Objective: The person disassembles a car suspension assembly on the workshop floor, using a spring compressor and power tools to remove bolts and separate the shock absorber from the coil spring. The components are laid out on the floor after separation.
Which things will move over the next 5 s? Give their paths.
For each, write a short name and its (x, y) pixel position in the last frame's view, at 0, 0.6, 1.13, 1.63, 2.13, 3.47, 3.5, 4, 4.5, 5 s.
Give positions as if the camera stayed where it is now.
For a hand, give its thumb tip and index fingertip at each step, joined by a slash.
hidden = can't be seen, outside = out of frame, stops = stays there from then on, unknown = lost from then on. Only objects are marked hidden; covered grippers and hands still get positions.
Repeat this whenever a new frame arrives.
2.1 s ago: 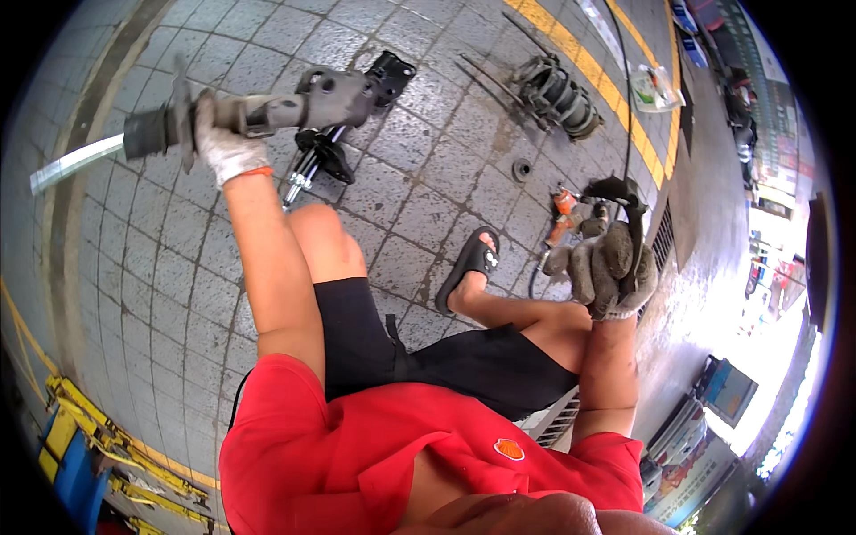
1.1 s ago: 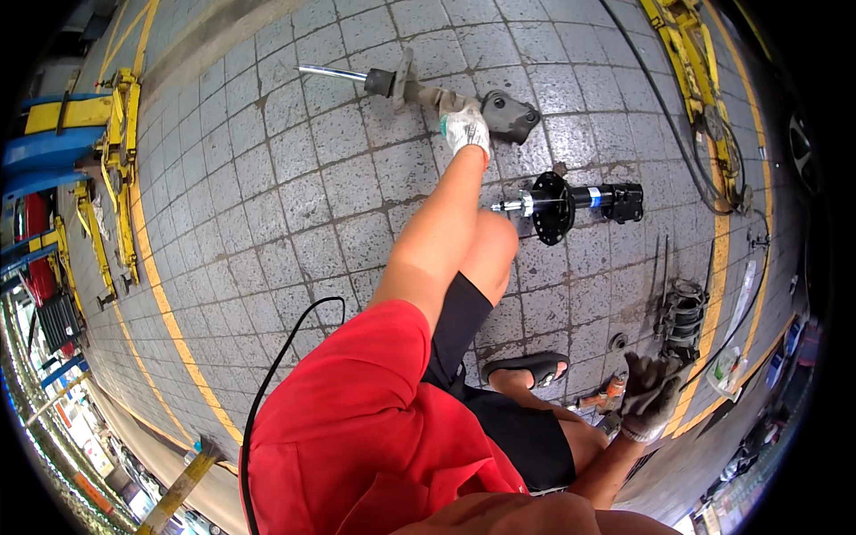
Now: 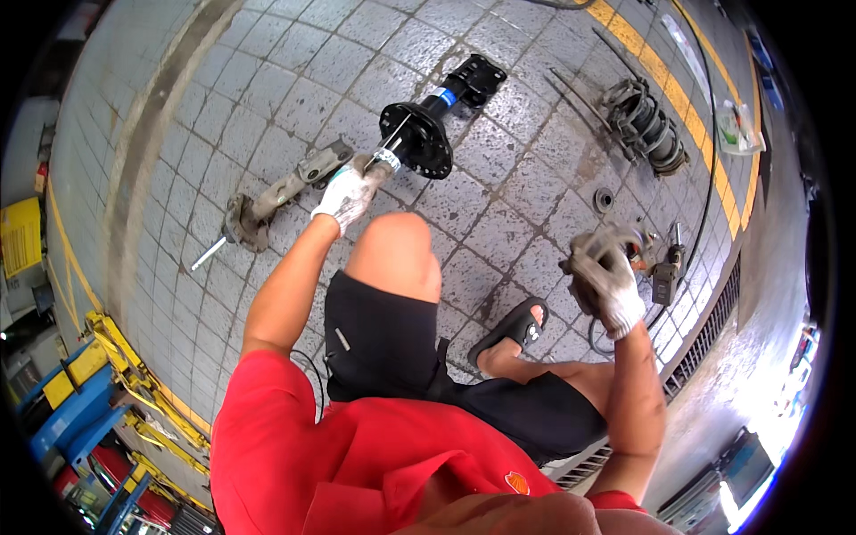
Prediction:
new black shock absorber strut: (431, 114) (445, 158) (430, 168) (427, 224) (433, 198) (523, 242) stops
curved dirty rubber spring seat pad: (598, 251) (510, 102) (515, 90) (506, 124) (568, 90) (593, 346) (592, 345) (585, 333) (588, 329) (596, 332)
left hand: (388, 167)/(366, 158) (385, 233)/(366, 219) (397, 242)/(394, 254) (402, 301)/(398, 315) (396, 270)/(386, 261) (484, 226)/(497, 233) (485, 227)/(497, 232) (481, 222)/(504, 226) (469, 211)/(507, 218) (478, 213)/(510, 222)
right hand: (582, 254)/(578, 242) (480, 100)/(480, 103) (470, 90)/(472, 97) (469, 133)/(476, 139) (522, 104)/(534, 103) (559, 311)/(555, 269) (559, 311)/(553, 269) (556, 298)/(556, 268) (560, 296)/(563, 264) (563, 293)/(567, 257)

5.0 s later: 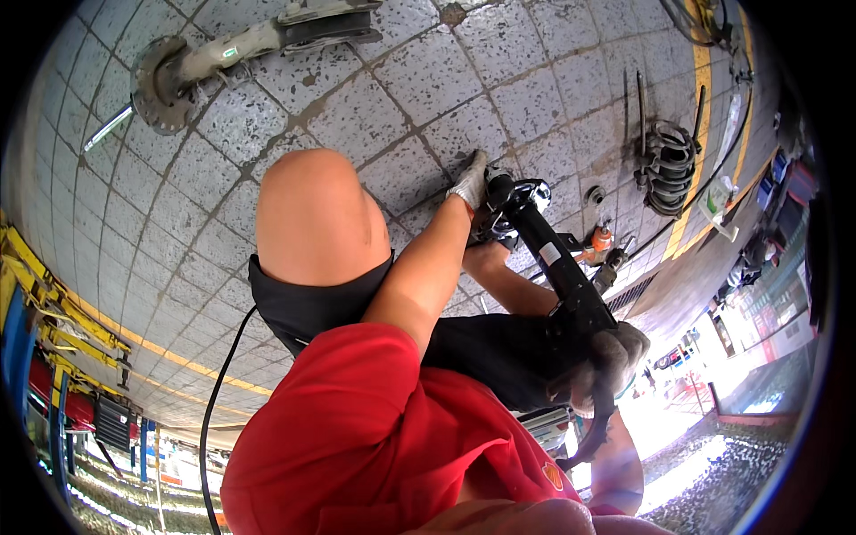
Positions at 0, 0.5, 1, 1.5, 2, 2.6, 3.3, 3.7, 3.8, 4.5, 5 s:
new black shock absorber strut: (544, 245) (543, 245) (561, 257) (566, 275) (546, 271) (616, 144) (529, 83) (600, 181) (601, 180) (540, 83) (541, 79)
curved dirty rubber spring seat pad: (599, 415) (602, 409) (608, 415) (597, 402) (583, 347) (583, 209) (566, 150) (570, 138) (576, 140) stops
left hand: (479, 153)/(507, 177) (479, 158)/(505, 187) (438, 149)/(442, 164) (521, 175)/(537, 192) (526, 202)/(519, 179) (580, 210)/(573, 205) (344, 252)/(304, 219) (700, 332)/(726, 289) (709, 310)/(722, 267) (745, 399)/(761, 342) (768, 420)/(772, 337)
right hand: (585, 363)/(601, 336) (586, 358)/(602, 331) (597, 357)/(617, 325) (593, 372)/(616, 352) (584, 338)/(594, 325) (613, 191)/(617, 162) (558, 133)/(524, 111) (545, 123)/(526, 107) (552, 125)/(528, 106) (562, 127)/(539, 109) (557, 124)/(534, 110)

